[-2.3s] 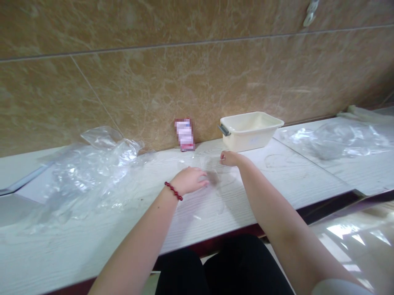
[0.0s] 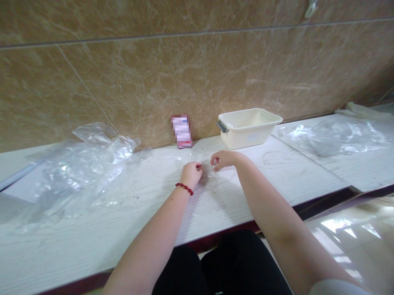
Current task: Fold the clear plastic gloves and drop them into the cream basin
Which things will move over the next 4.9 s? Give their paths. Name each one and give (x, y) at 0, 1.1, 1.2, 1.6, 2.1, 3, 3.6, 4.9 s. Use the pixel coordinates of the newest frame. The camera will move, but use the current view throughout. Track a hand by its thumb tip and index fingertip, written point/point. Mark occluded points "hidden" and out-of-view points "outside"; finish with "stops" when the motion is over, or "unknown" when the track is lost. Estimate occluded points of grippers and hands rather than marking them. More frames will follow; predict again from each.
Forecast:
left hand: (201, 168)/(203, 165) (201, 169)/(202, 168) (200, 169)/(202, 169) (200, 171)/(201, 169) (199, 171)/(200, 170) (216, 182)/(209, 169) (216, 183)/(208, 169) (204, 177)/(202, 170)

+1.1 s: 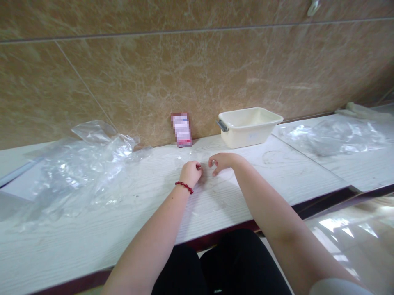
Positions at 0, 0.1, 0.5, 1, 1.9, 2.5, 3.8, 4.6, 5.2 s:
clear plastic glove: (203, 179) (203, 179) (203, 180) (203, 179) (202, 181) (199, 180) (199, 181) (196, 188) (198, 189)
left hand: (201, 168)/(202, 167) (200, 168)/(202, 168) (200, 170)/(201, 168) (199, 170)/(200, 169) (216, 181)/(209, 168) (216, 182)/(208, 168) (204, 177)/(202, 169) (185, 225)/(187, 209) (192, 220)/(194, 206)
right hand: (216, 177)/(210, 167) (216, 177)/(210, 167) (215, 172)/(210, 162) (215, 175)/(210, 168) (212, 173)/(211, 167) (211, 170)/(209, 167) (212, 173)/(207, 165) (219, 203)/(215, 203) (227, 204)/(221, 204)

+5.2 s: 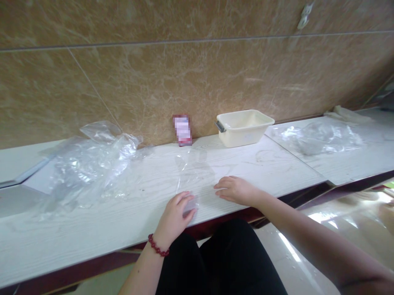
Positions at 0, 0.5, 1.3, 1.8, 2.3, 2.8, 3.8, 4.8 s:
clear plastic glove: (198, 184) (198, 184) (196, 194) (199, 203) (197, 188) (196, 186) (197, 181) (197, 183)
left hand: (193, 209)/(195, 197) (195, 204)/(195, 193) (194, 223)/(198, 212) (183, 211)/(189, 207) (184, 185)/(184, 187) (181, 179)/(181, 185) (182, 177)/(179, 169) (180, 176)/(180, 171)
right hand: (223, 196)/(218, 196) (218, 186)/(214, 185) (213, 201)/(200, 197) (219, 208)/(208, 204) (213, 179)/(213, 185) (212, 173)/(213, 181) (210, 167)/(214, 169) (195, 134)/(186, 125)

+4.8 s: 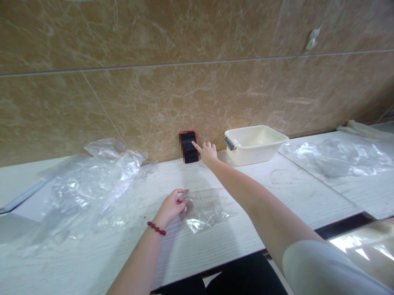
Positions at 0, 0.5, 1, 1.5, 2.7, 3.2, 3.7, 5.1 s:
clear plastic glove: (206, 210) (206, 209) (209, 209) (207, 214) (207, 211) (207, 212) (208, 210) (210, 202)
left hand: (187, 201)/(186, 194) (187, 201)/(187, 194) (186, 198)/(184, 191) (184, 229)/(182, 229) (196, 227)/(195, 229) (189, 226)/(186, 229) (185, 210)/(182, 206) (209, 211)/(205, 196)
right hand: (203, 151)/(194, 142) (209, 152)/(200, 140) (242, 195)/(239, 194) (232, 211)/(231, 215) (227, 208)/(228, 214) (230, 207)/(233, 212) (226, 188)/(224, 191) (218, 190)/(216, 185)

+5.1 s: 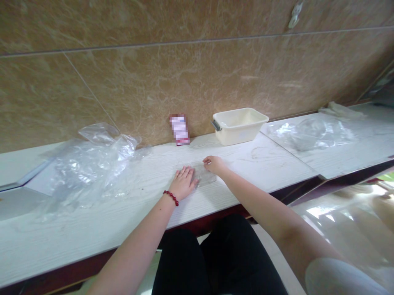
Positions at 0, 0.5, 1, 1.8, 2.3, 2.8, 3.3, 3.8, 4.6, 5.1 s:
clear plastic glove: (198, 175) (196, 176) (196, 174) (199, 171) (198, 171) (199, 171) (196, 165) (182, 164) stops
left hand: (197, 180)/(194, 170) (195, 184)/(194, 170) (193, 181)/(190, 170) (199, 177)/(190, 165) (198, 176)/(189, 164) (198, 175)/(188, 162) (194, 167)/(198, 168) (174, 161)/(179, 158) (176, 163)/(178, 157) (170, 156)/(172, 151)
right hand: (205, 165)/(204, 162) (193, 176)/(190, 168) (196, 175)/(198, 163) (209, 170)/(210, 160) (214, 185)/(210, 184) (212, 179)/(210, 178) (206, 153)/(200, 152) (190, 153)/(186, 159) (191, 157)/(188, 156) (194, 155)/(193, 153)

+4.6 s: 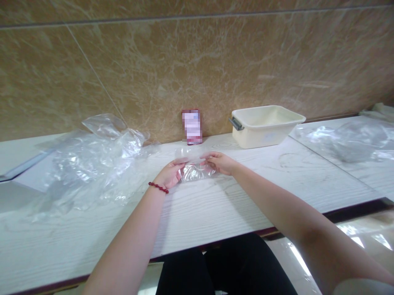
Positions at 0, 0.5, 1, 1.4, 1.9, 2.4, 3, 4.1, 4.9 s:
left hand: (187, 165)/(189, 159) (181, 157)/(183, 150) (185, 160)/(185, 152) (185, 160)/(187, 154) (185, 163)/(185, 152) (186, 166)/(187, 152) (185, 166)/(185, 150) (187, 168)/(190, 154) (194, 174)/(196, 161)
right hand: (205, 159)/(202, 158) (210, 157)/(208, 155) (209, 158)/(211, 156) (207, 156)/(211, 149) (203, 158)/(203, 162) (203, 165)/(200, 162) (204, 165)/(201, 165) (204, 159)/(207, 159) (196, 170)/(194, 161)

